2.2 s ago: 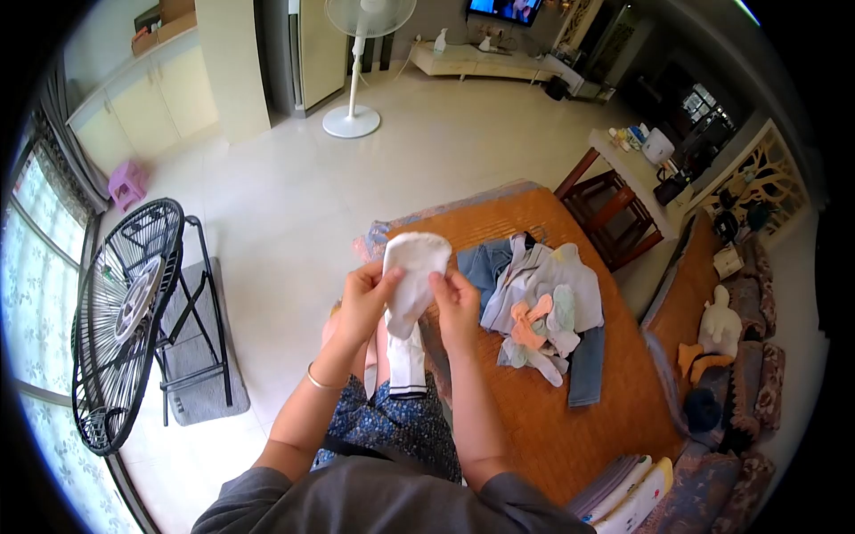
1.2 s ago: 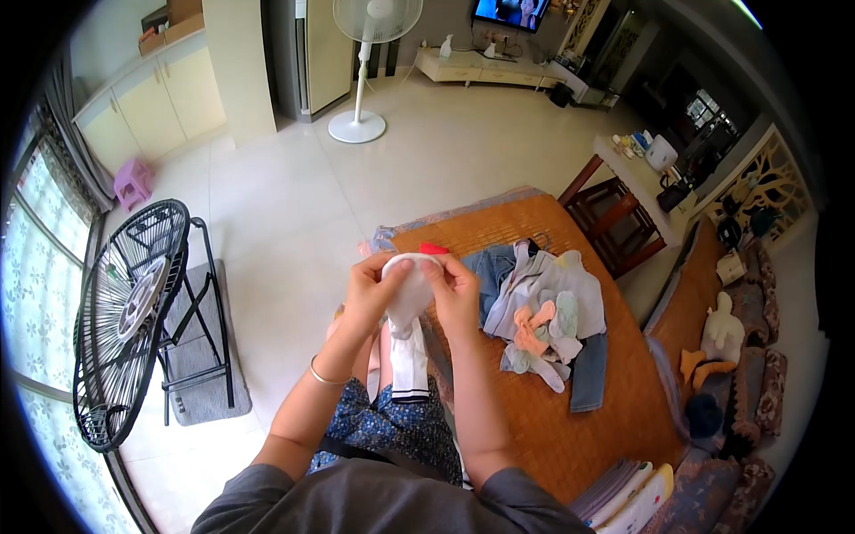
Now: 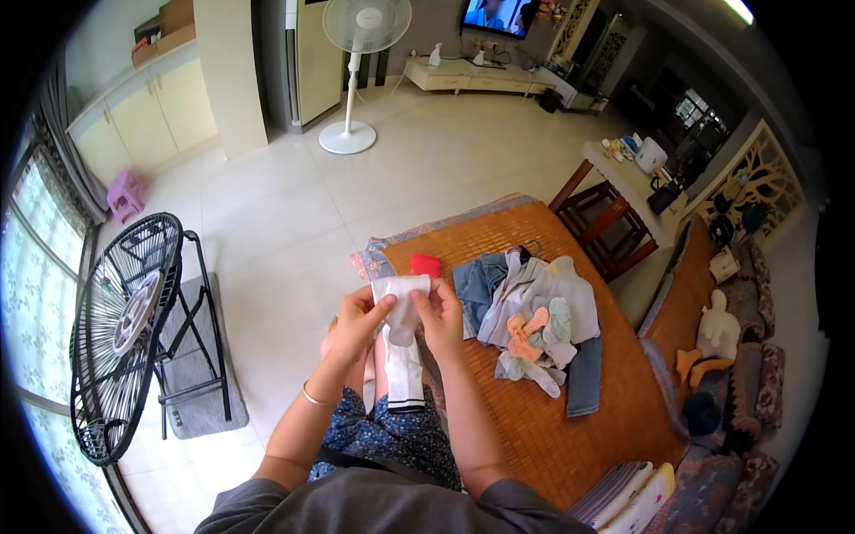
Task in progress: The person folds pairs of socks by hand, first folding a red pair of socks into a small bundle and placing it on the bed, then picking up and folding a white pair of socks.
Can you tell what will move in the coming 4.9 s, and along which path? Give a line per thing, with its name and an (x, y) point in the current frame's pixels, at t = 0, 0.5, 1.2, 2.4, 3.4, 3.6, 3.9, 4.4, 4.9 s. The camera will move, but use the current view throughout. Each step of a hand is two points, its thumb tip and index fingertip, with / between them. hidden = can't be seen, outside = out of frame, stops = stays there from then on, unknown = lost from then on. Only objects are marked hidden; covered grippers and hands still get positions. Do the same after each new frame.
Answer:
white sock with black cuff stripes: (402, 306) (405, 310) (400, 310) (400, 312) (399, 326) (402, 325) (401, 327) (406, 325) (396, 327)
left hand: (393, 295)/(399, 292) (397, 299)/(403, 291) (388, 291)/(400, 298) (374, 281)/(388, 294) (367, 291)/(372, 302) (372, 302)/(383, 305) (391, 309)/(399, 304) (390, 309)/(396, 305) (374, 298)/(389, 301)

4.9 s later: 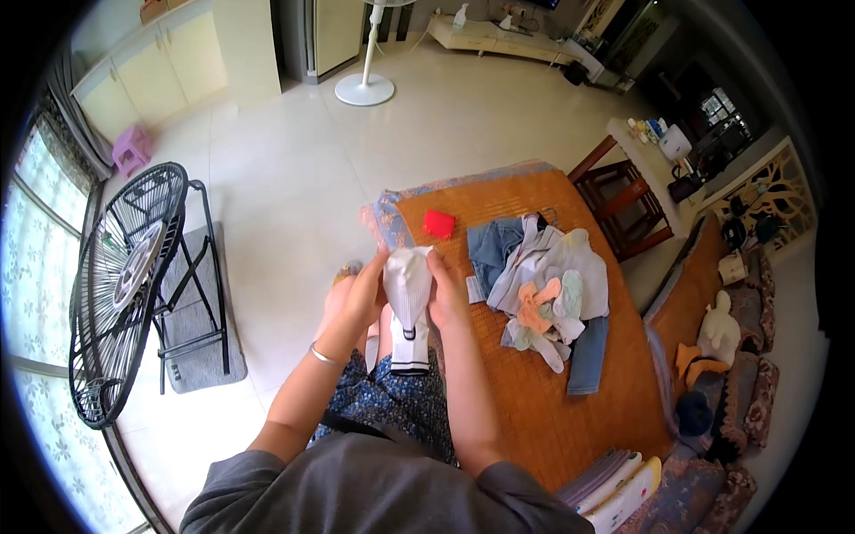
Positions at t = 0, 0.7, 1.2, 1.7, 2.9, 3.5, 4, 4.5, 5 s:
white sock with black cuff stripes: (407, 284) (417, 273) (425, 302) (410, 313) (383, 271) (391, 276) (394, 275) stops
left hand: (387, 252)/(402, 256) (397, 280)/(409, 290) (407, 334)/(418, 318) (407, 340)/(414, 337) (370, 266)/(378, 266) (385, 270)/(393, 268) (388, 271)/(397, 274) (390, 279)/(391, 269) (400, 301)/(399, 268)
right hand: (432, 255)/(417, 253) (429, 259)/(424, 243) (437, 260)/(437, 249) (422, 265)/(413, 267) (389, 309)/(396, 303) (409, 276)/(410, 287) (404, 291)/(404, 299) (405, 296)/(399, 300) (417, 292)/(405, 302)

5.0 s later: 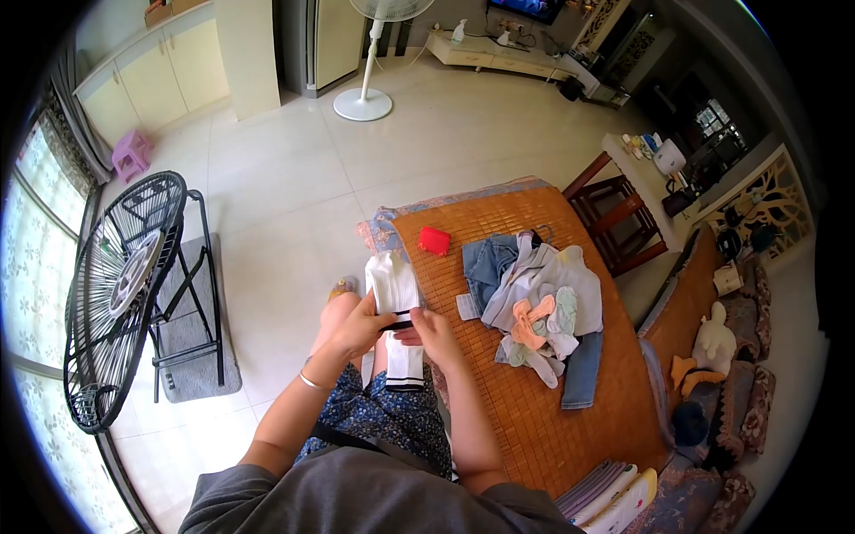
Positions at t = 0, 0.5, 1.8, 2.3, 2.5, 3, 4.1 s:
white sock with black cuff stripes: (393, 290) (413, 328) (403, 338) stops
left hand: (395, 319)/(395, 286) (403, 385)/(413, 353) (404, 382)/(415, 399) (377, 352)/(378, 361) (383, 351)/(386, 359) (390, 347)/(390, 356) (394, 349)/(392, 354)
right hand: (412, 310)/(401, 320) (442, 279)/(412, 282) (411, 301)/(427, 292) (439, 344)/(437, 342) (433, 351)/(430, 351) (416, 357)/(419, 363) (417, 351)/(419, 358)

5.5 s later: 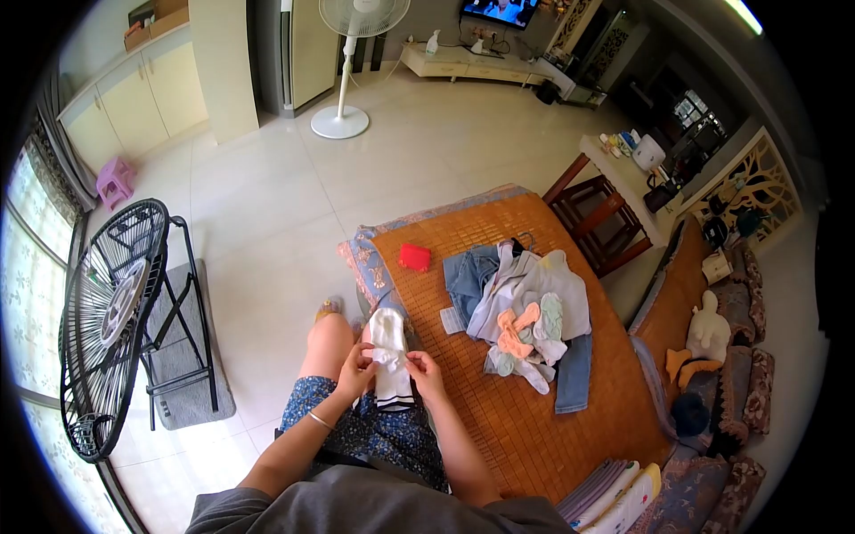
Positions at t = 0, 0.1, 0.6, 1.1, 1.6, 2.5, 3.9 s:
left hand: (376, 364)/(370, 347) (380, 368)/(377, 351) (380, 365)/(382, 361) (381, 360)/(382, 359) (380, 356)/(381, 363) (384, 360)/(383, 367) (380, 359)/(380, 359)

